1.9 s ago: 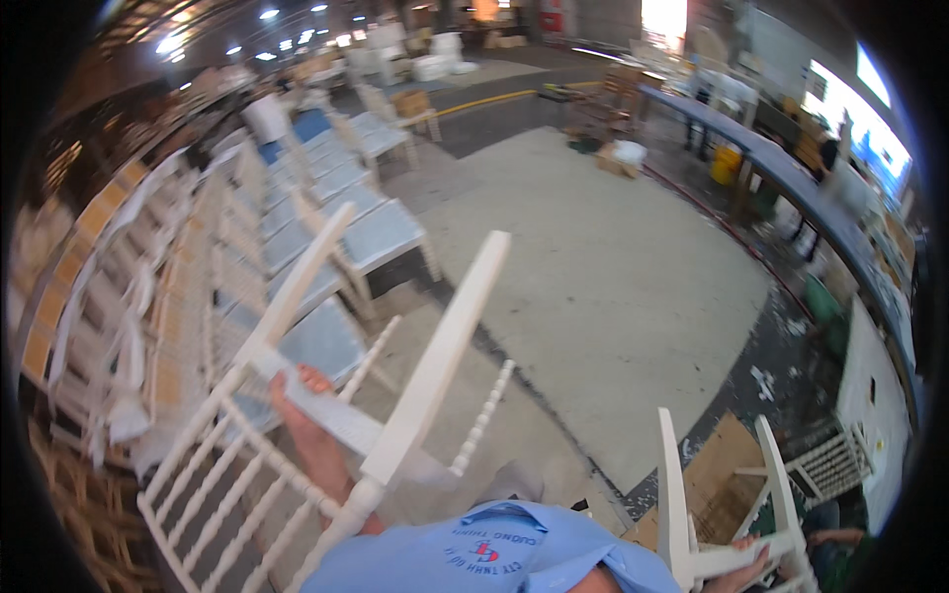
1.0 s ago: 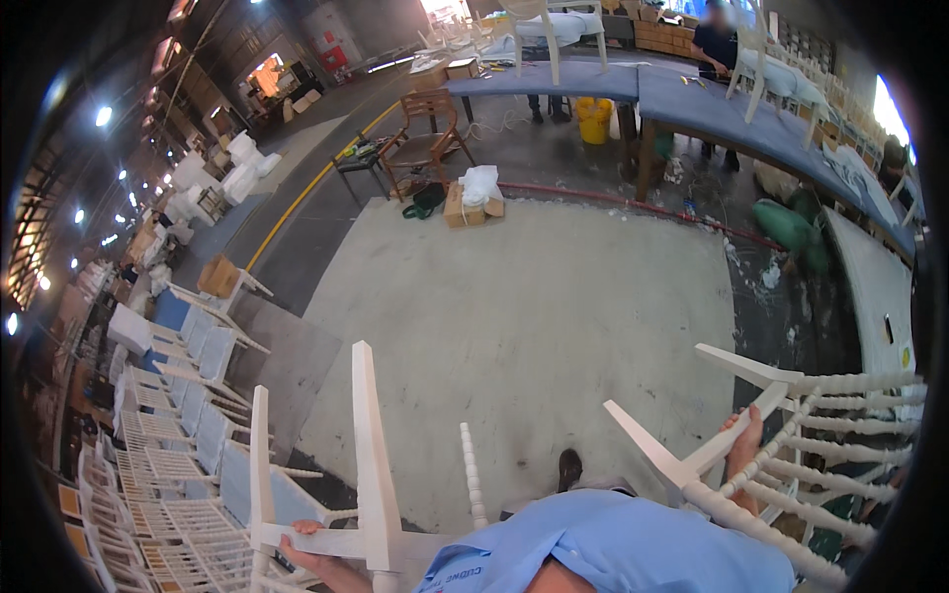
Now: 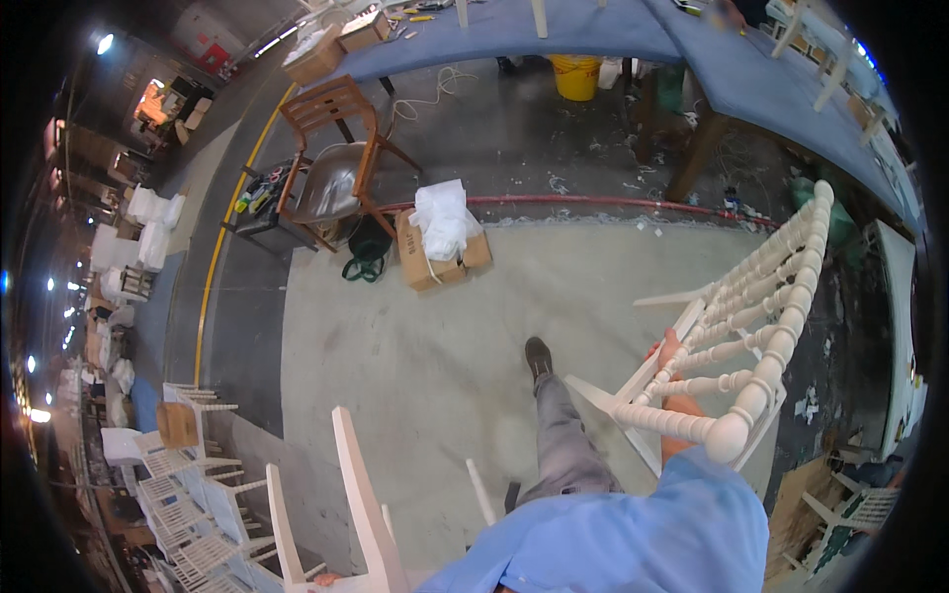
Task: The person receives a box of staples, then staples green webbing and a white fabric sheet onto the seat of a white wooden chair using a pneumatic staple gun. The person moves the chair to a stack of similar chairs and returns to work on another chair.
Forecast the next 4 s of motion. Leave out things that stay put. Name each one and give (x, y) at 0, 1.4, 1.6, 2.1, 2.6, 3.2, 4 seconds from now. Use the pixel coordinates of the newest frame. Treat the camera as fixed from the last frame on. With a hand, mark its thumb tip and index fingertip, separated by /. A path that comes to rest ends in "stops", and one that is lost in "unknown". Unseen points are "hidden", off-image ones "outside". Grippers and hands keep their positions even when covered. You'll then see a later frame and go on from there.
white wooden chair frame: (356, 563) (277, 492) (248, 451) (231, 416) (270, 406) (255, 391) (257, 387)
white wooden chair frame: (697, 356) (579, 244) stops
left hand: (303, 578)/(315, 563) (211, 448)/(224, 440) (188, 444)/(195, 433) (213, 447)/(215, 434) (273, 435)/(275, 428) (286, 403)/(297, 400) (320, 295)/(328, 299)
right hand: (670, 310)/(662, 319) (465, 302)/(468, 296) (312, 388)/(303, 361) (274, 368)/(258, 357) (274, 334)/(268, 342) (283, 332)/(278, 335) (283, 266)/(288, 257)

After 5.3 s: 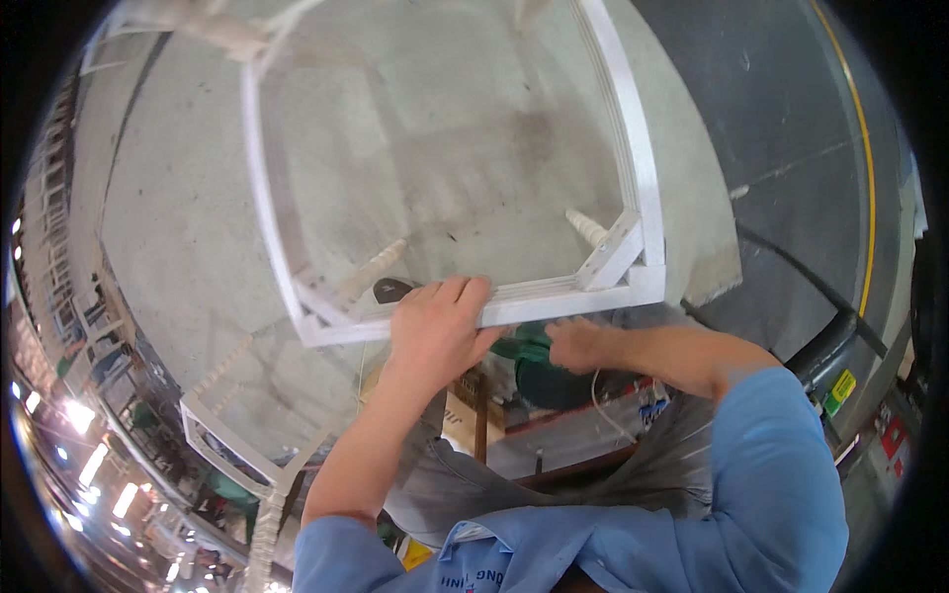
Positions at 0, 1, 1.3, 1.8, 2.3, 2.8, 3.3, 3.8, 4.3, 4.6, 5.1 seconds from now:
white wooden chair frame: (415, 148) outside outside (396, 146) (412, 171) (412, 171) (412, 171) (412, 171) (429, 127) (423, 136) (423, 136)
green webbing strap: (534, 353) outside (525, 472) (520, 451) (552, 462) (551, 505) (546, 497) (513, 420) (496, 311) (496, 314) (500, 318)
left hand: (493, 324)/(480, 287) (555, 442)/(594, 418) (397, 481)/(453, 440) (504, 491)/(525, 453) (570, 493)/(585, 464) (527, 524)/(527, 523) (522, 513)/(511, 507) (442, 386)/(427, 379) (399, 291)/(373, 268) (394, 269)/(355, 245) (397, 254)/(358, 226)
right hand: (573, 369)/(566, 363) outside (572, 524)/(567, 517) (561, 397)/(562, 367) (567, 494)/(553, 478) (560, 532)/(556, 528) (550, 514)/(544, 521) (461, 376)/(455, 364) (364, 186)/(379, 176) (378, 184)/(394, 168) (368, 194)/(392, 173)

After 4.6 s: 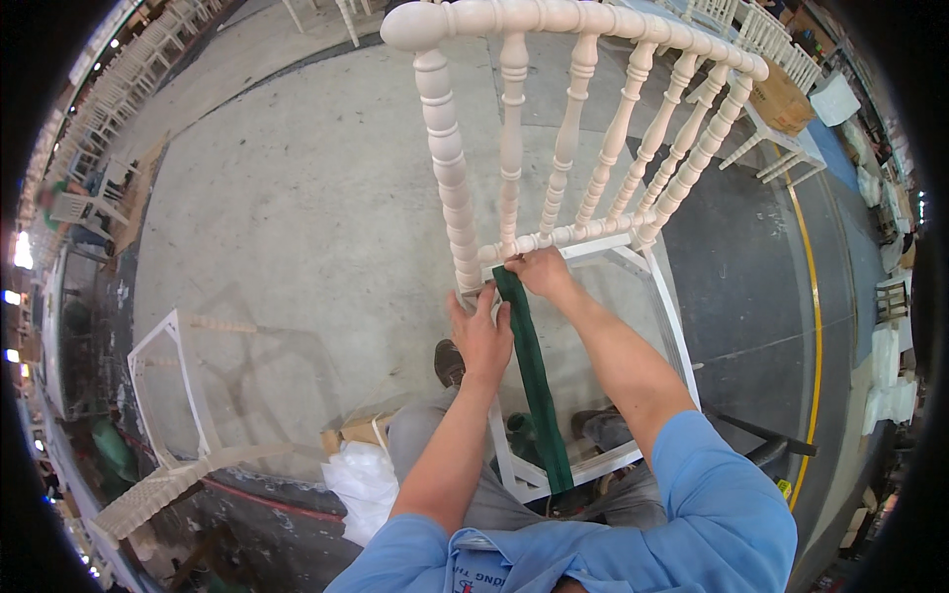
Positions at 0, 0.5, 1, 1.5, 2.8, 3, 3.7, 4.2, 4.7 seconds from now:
green webbing strap: (534, 378) (536, 382) (510, 383) (526, 393) (536, 385) stops
yellow pneumatic staple gun: (738, 505) (738, 505) (738, 505) (734, 517) (546, 306) (545, 304) (533, 305) (532, 307) (553, 307)
left hand: (504, 311)/(490, 284) (509, 303)/(496, 276) (486, 295)/(480, 274) (523, 295)/(519, 264) (510, 305)/(502, 275) (510, 305)/(502, 275) (503, 303)/(501, 282) stops
right hand: (505, 265)/(512, 264) (501, 266)/(512, 265) (562, 306)/(560, 299) (735, 517)/(737, 525) (523, 288)/(530, 294) (522, 285)/(528, 291) (514, 289)/(521, 296) (514, 293)/(522, 298) (538, 286)/(544, 291)

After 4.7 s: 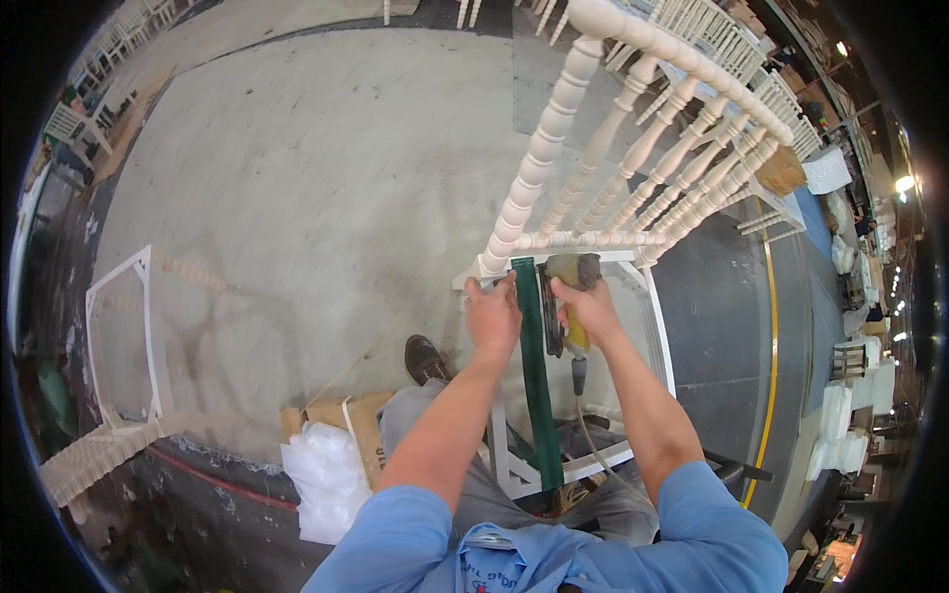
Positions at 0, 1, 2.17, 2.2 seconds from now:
yellow pneumatic staple gun: (571, 299) (717, 516) (701, 545) (701, 545)
left hand: (509, 289)/(510, 274) (550, 359)/(557, 369) (538, 453)/(548, 456) (541, 456)/(550, 460)
right hand: (553, 280)/(556, 286) (732, 502)/(717, 505) (547, 457)/(545, 463) (544, 455)/(542, 463)

